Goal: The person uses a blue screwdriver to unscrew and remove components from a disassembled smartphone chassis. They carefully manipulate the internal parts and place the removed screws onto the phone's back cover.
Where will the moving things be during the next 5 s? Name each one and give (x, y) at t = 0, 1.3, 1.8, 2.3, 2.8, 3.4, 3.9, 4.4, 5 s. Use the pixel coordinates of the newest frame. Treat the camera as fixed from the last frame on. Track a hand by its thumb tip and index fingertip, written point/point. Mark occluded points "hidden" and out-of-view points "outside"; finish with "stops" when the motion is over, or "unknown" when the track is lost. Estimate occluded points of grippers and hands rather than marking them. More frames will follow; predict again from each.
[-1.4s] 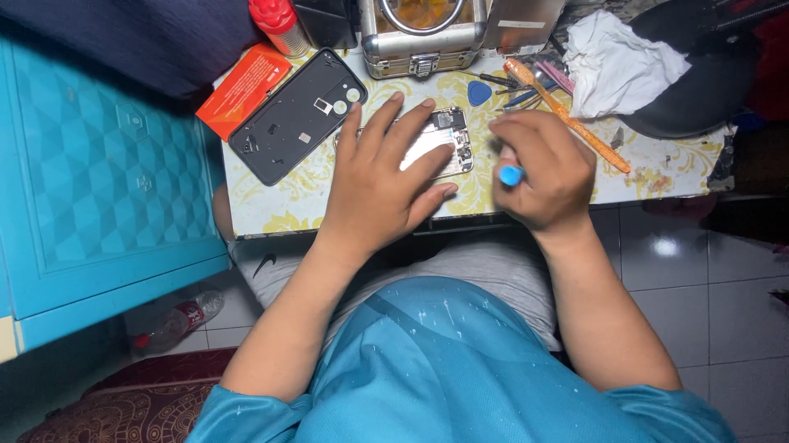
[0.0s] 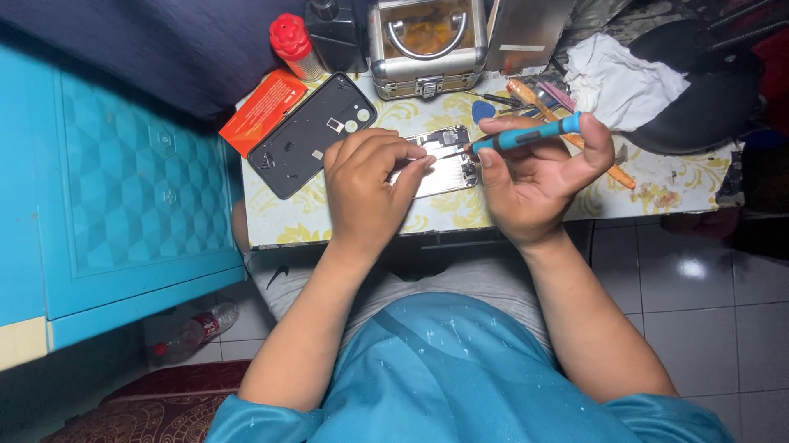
blue precision screwdriver: (515, 138) (496, 145) (557, 106) (567, 109) (554, 114) (546, 113) (540, 95) (544, 94) (567, 99)
left hand: (430, 157)/(419, 159) (441, 167)/(422, 154) (467, 202)/(455, 169) (469, 220)/(465, 163) (466, 217)/(467, 165) (463, 217)/(468, 167) (463, 215)/(468, 166) (447, 170)/(433, 155) (448, 173)/(442, 162)
right hand: (489, 150)/(578, 119) (474, 159)/(545, 135) (535, 116)/(632, 81) (539, 120)/(637, 87) (525, 126)/(611, 92) (519, 128)/(599, 87) (514, 111)/(593, 60) (524, 103)/(607, 63) (549, 104)/(641, 73)

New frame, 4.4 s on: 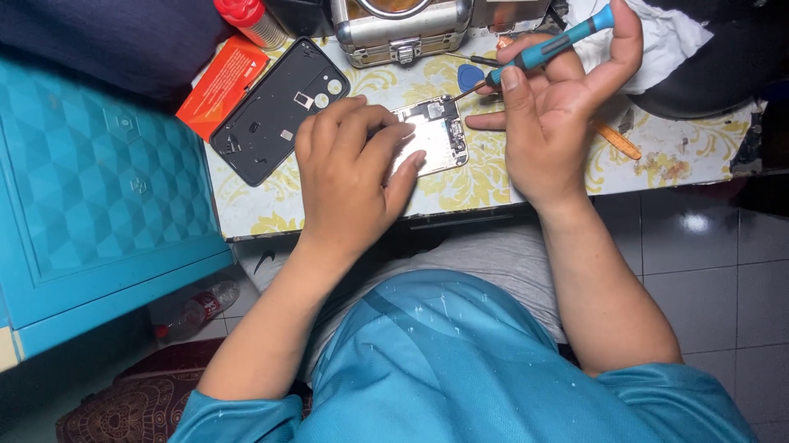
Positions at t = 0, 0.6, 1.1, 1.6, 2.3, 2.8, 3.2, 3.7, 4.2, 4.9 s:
blue precision screwdriver: (538, 54) (564, 59) (570, 58) (575, 57) (580, 53) (583, 51) (583, 50) (583, 51) (567, 50) (527, 83)
left hand: (425, 151)/(409, 134) (431, 151)/(424, 138) (428, 156)/(426, 134) (429, 158)/(415, 138) (451, 137)/(452, 131) (444, 122)/(451, 113) (446, 123)/(453, 114) (448, 144)/(450, 133) (447, 197)/(448, 138) (441, 189)/(435, 135)
right hand: (515, 65)/(613, 12) (543, 66)/(654, 24) (549, 65)/(663, 24) (555, 64)/(668, 26) (559, 62)/(673, 22) (563, 59)/(677, 21) (565, 57)/(678, 20) (564, 59)/(678, 21) (543, 59)/(661, 2) (508, 96)/(590, 41)

